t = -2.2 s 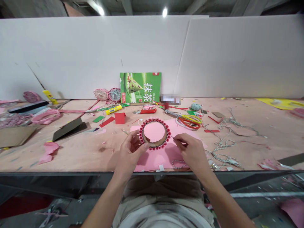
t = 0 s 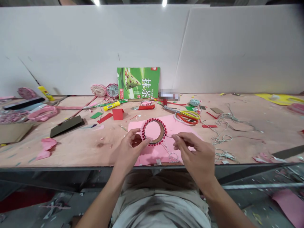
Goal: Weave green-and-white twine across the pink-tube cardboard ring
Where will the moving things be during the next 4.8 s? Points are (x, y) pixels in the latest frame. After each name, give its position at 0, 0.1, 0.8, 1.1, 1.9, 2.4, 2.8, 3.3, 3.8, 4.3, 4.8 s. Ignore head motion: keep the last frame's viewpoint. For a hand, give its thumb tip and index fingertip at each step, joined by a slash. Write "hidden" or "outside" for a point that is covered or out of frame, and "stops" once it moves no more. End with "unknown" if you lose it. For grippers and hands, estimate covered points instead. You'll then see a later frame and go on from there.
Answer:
green-and-white twine: (172, 156) (177, 153) (199, 143) (196, 144) (193, 144) (194, 144) (194, 144) (195, 144) (195, 142) (194, 143) (192, 143)
thin dark wire needle: (169, 137) (176, 137) (211, 131) (200, 135) (191, 138) (193, 143) (193, 158) (191, 155) (180, 160) (188, 190) (184, 198)
left hand: (151, 137)/(144, 132) (150, 137)/(143, 131) (145, 134)/(137, 127) (180, 140)/(179, 137) (167, 140)/(170, 139) (170, 150)/(169, 155) (174, 167)/(174, 172) (174, 157)/(176, 158) (168, 156)/(172, 158) (170, 175)/(179, 171) (165, 191)/(174, 180)
right hand: (174, 136)/(174, 137) (186, 139)/(187, 137) (249, 136)/(250, 134) (227, 133)/(227, 131) (210, 133)/(212, 134) (211, 137)/(212, 138) (220, 156)/(218, 153) (209, 156)/(208, 154) (190, 160)/(186, 154) (170, 157)/(169, 163) (177, 167)/(173, 166)

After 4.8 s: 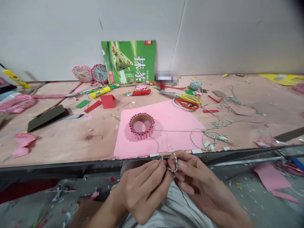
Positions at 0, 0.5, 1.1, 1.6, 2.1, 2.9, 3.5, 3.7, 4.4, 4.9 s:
thin dark wire needle: (183, 196) (173, 195) (164, 206) (153, 205) (144, 198) (151, 176) (157, 170) (155, 168) (154, 158) (154, 163)
left hand: (162, 189)/(172, 175) (159, 193)/(168, 186) (152, 191)/(162, 185) (149, 183)/(157, 183) (148, 167)/(153, 171) (152, 164)/(156, 163) (153, 167)/(152, 155) (153, 166)/(152, 154) (135, 158)/(129, 147) (142, 159)/(139, 152)
right hand: (176, 163)/(171, 160) (167, 162)/(167, 168) (161, 163)/(157, 166) (159, 162)/(157, 167) (152, 171)/(156, 167) (152, 164)/(158, 162) (150, 165)/(159, 162) (151, 165)/(159, 161) (166, 159)/(175, 162) (159, 152)/(163, 155)

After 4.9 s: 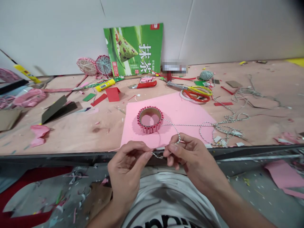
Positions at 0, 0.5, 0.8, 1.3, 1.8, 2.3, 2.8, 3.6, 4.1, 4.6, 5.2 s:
left hand: (148, 152)/(145, 145) (157, 157)/(163, 156) (159, 154)/(167, 155) (161, 155)/(163, 151) (163, 151)/(165, 152) (164, 147)/(164, 146) (164, 147)/(165, 148) (163, 144)/(164, 146) stops
right hand: (167, 146)/(170, 148) (157, 153)/(161, 154) (161, 157)/(157, 153) (162, 151)/(163, 155) (165, 145)/(165, 151) (166, 144)/(165, 149) (170, 148)/(163, 147) (177, 148)/(167, 147) (174, 149)/(170, 146) (170, 147)/(166, 138) (170, 148)/(161, 144)

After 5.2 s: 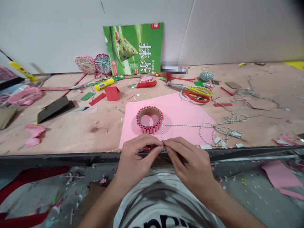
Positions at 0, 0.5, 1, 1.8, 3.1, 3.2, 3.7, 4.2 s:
thin dark wire needle: hidden hidden hidden (165, 165) hidden hidden (203, 176) (197, 170)
left hand: (161, 146)/(163, 148) (161, 147)/(167, 149) (165, 148)/(168, 149) (158, 144)/(167, 144) (155, 139)/(165, 136) (155, 138)/(165, 136) (162, 140)/(171, 139) (162, 140)/(172, 146)
right hand: (169, 149)/(161, 145) (164, 145)/(166, 149) (163, 143)/(167, 149) (163, 149)/(161, 141) (185, 150)/(177, 143) (185, 152)/(177, 145) (176, 150)/(169, 143) (169, 149)/(166, 144)

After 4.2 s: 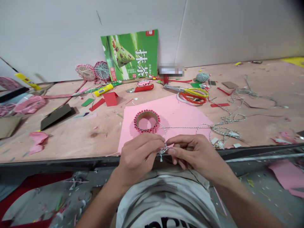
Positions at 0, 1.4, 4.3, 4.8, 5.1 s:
green-and-white twine: (197, 129) (196, 129) hidden hidden (185, 136)
thin dark wire needle: (191, 172) (188, 181) hidden hidden (182, 132)
left hand: (157, 144)/(167, 149) (163, 151)/(167, 152) (139, 127)/(133, 117) (142, 131)/(138, 120) (145, 132)/(140, 120)
right hand: (164, 153)/(163, 147) (161, 143)/(165, 149) unknown

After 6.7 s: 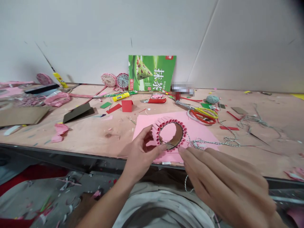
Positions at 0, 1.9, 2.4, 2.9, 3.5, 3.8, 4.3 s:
pink-tube cardboard ring: (170, 134) (190, 152) (186, 151) (185, 151) (174, 148) (172, 146) (171, 145)
green-and-white twine: (199, 144) (191, 144) (192, 148) (209, 149) (203, 155) stops
thin dark wire needle: (173, 146) hidden hidden hidden (191, 99) (188, 118) (192, 97)
left hand: (168, 144)/(159, 127) (181, 170)/(173, 132) (179, 164)/(171, 130) (177, 163)/(170, 131) (167, 156)/(164, 131) (166, 154)/(163, 131) (165, 153)/(162, 132)
right hand: (194, 164)/(177, 157) (186, 105)/(189, 107) (198, 102)/(203, 102) (208, 100)/(212, 99) (200, 101)/(195, 103) (196, 124)/(192, 124) (204, 100)/(199, 99)

